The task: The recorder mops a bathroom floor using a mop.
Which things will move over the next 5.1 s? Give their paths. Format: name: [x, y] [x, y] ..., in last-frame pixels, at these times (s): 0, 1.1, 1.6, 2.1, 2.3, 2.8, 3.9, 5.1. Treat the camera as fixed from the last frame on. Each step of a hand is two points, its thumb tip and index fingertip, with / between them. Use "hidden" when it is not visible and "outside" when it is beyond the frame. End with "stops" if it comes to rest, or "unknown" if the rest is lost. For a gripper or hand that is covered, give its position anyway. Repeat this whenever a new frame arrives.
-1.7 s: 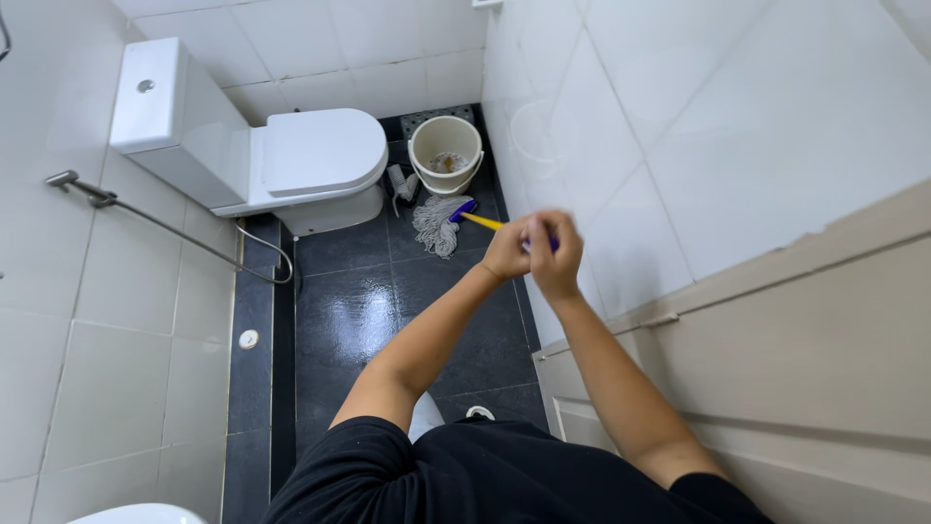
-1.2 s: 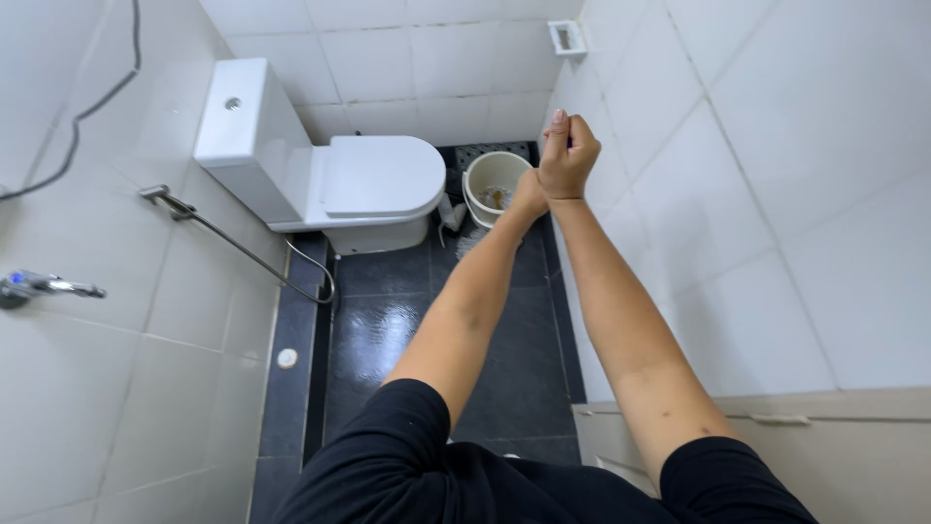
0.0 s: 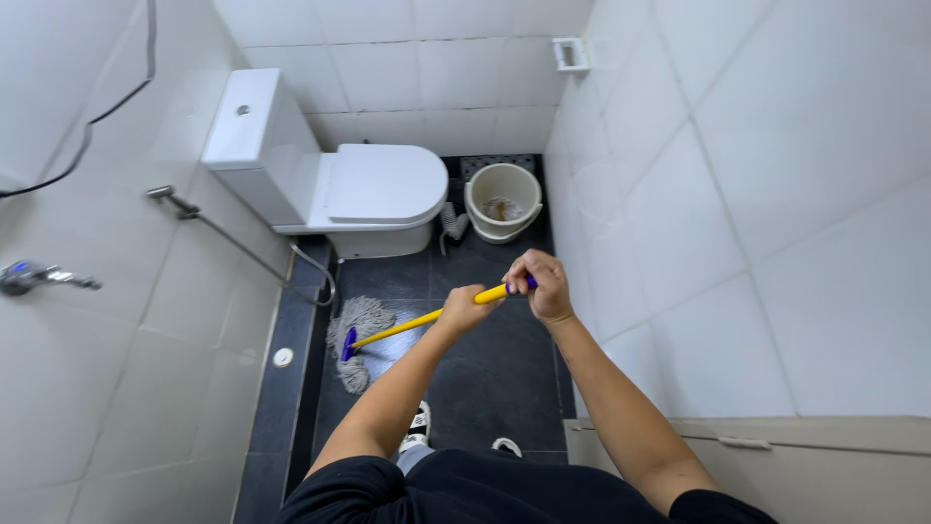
string mop with yellow handle: [404, 326] [549, 308] [540, 368] [529, 340] [532, 360] [539, 333] [558, 336] [524, 373]
left hand: [501, 298]/[486, 302] [594, 401]/[577, 395] [604, 463]/[580, 449] [561, 426]/[542, 416] [566, 449]/[546, 439] [568, 412]/[553, 404] [585, 422]/[591, 410] [557, 463]/[569, 459]
right hand: [529, 253]/[517, 277] [616, 429]/[604, 441] [635, 507]/[618, 512] [561, 463]/[546, 474] [573, 491]/[556, 500] [581, 438]/[563, 448] [613, 424]/[595, 446] [560, 474]/[539, 488]

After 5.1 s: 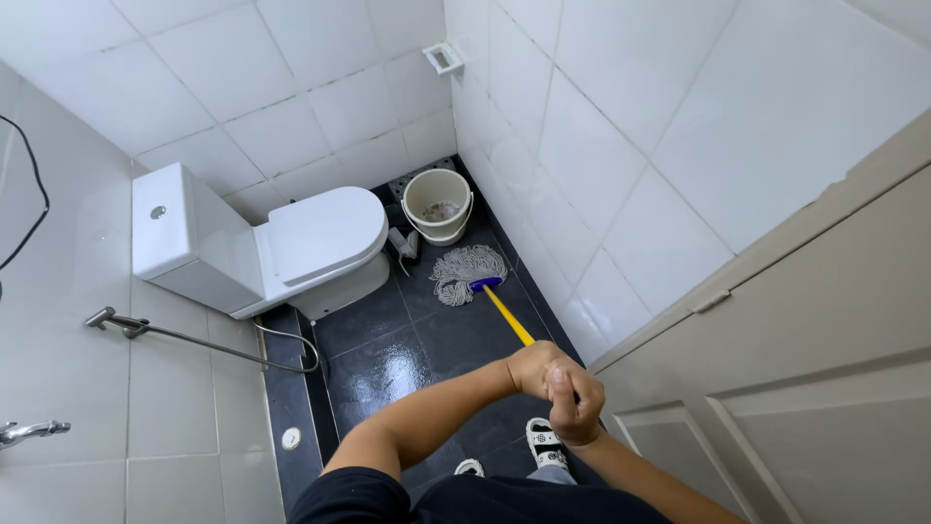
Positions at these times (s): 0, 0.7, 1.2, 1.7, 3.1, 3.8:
string mop with yellow handle: [503, 311] [499, 330] [382, 364] [351, 382] [421, 346] [469, 323]
left hand: [566, 380]/[575, 372] [569, 382]/[565, 377] [473, 347]/[469, 350] [427, 350]/[417, 361] [479, 309]/[476, 322] [525, 292]/[518, 308]
right hand: [562, 370]/[552, 392] [576, 406]/[581, 430] [473, 351]/[492, 373] [421, 343]/[446, 362] [497, 284]/[515, 296] [563, 267]/[578, 284]

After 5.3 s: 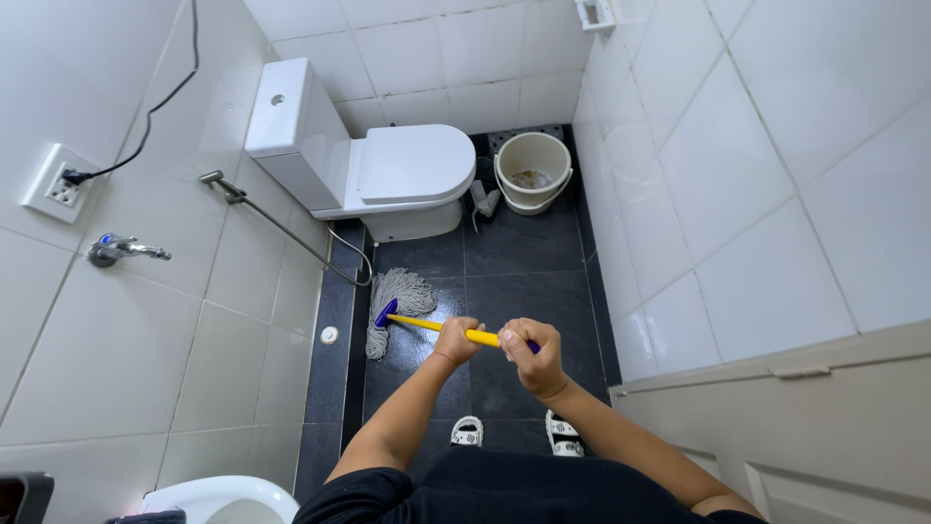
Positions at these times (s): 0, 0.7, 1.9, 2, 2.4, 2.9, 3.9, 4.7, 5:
string mop with yellow handle: [428, 325] [624, 291] [586, 294] [583, 303] [565, 268] [576, 291] [444, 306] [597, 283] [597, 293]
left hand: [486, 326]/[480, 333] [666, 356]/[654, 353] [633, 376]/[614, 365] [639, 392]/[617, 383] [598, 356]/[586, 350] [636, 370]/[618, 368] [518, 307]/[512, 312] [659, 297]/[648, 300] [653, 324]/[641, 325]
right hand: [512, 333]/[521, 356] [730, 376]/[723, 396] [661, 403]/[644, 418] [671, 417]/[659, 443] [611, 396]/[604, 412] [681, 409]/[667, 427] [565, 298]/[561, 319] [755, 289]/[744, 315] [702, 335]/[718, 360]

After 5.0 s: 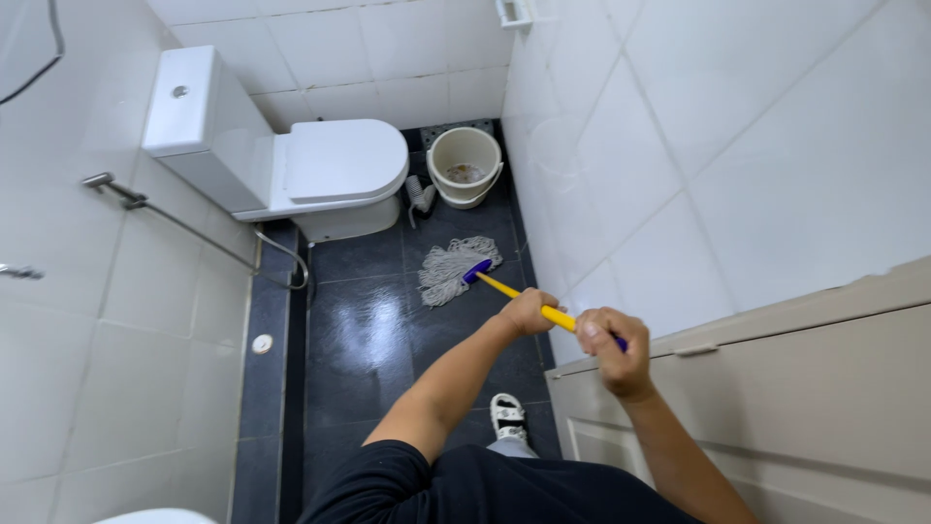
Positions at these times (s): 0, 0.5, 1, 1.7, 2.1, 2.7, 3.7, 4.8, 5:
string mop with yellow handle: [505, 288] [354, 380] [330, 417] [553, 412] [509, 414] [409, 421] [518, 378] [523, 428] [517, 435]
left hand: [563, 313]/[553, 315] [442, 371]/[438, 371] [421, 397]/[413, 403] [605, 449]/[607, 442] [569, 432]/[572, 424] [474, 411]/[466, 415] [550, 425]/[547, 415] [564, 481]/[544, 464] [560, 502]/[540, 489]
right hand: [589, 325]/[602, 347] [432, 413]/[446, 431] [441, 455]/[447, 480] outside [666, 514]/outside [530, 492]/[535, 512] outside outside outside

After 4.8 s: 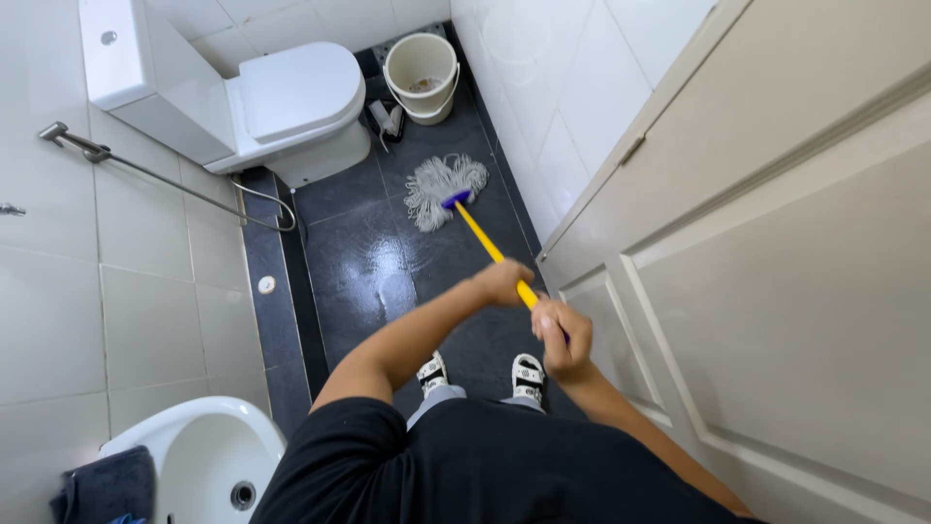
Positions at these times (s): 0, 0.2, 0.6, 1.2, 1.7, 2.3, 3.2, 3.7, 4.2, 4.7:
string mop with yellow handle: [483, 239] [479, 246] [479, 210] [492, 193] [509, 224] [447, 224] [400, 261] [486, 212] [441, 209] [341, 291]
left hand: [537, 296]/[519, 288] [537, 313]/[519, 310] [532, 269]/[522, 266] [538, 256]/[534, 251] [548, 297]/[555, 295] [522, 246]/[508, 253] [482, 248]/[472, 265] [578, 233]/[565, 242] [544, 222]/[544, 222] [427, 269]/[418, 279]
right hand: [548, 314]/[544, 330] [543, 354]/[540, 365] [540, 280]/[534, 293] [544, 265]/[540, 277] [572, 331]/[566, 333] [538, 262]/[544, 274] [507, 260]/[508, 278] [598, 244]/[597, 257] [575, 200]/[577, 215] [441, 255]/[451, 268]

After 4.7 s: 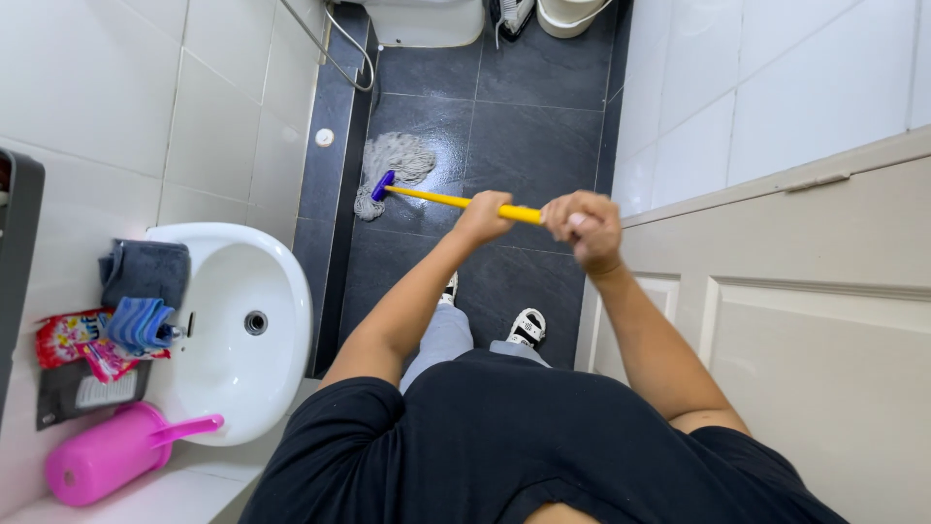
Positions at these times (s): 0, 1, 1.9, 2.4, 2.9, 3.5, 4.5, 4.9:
string mop with yellow handle: [436, 198] [643, 211] [562, 152] [444, 238] [487, 232] [625, 184] [604, 192] [617, 181]
left hand: [519, 209]/[504, 213] [673, 285]/[662, 281] [620, 200]/[597, 205] [499, 228]/[481, 244] [553, 225]/[536, 241] [634, 267]/[622, 259] [597, 269]/[589, 257] [616, 263]/[603, 249]
right hand: [575, 217]/[576, 233] [769, 375]/[761, 379] [696, 244]/[692, 258] [555, 268]/[562, 279] [645, 268]/[644, 286] [675, 340]/[671, 347] [605, 322]/[601, 323] [643, 305]/[634, 310]

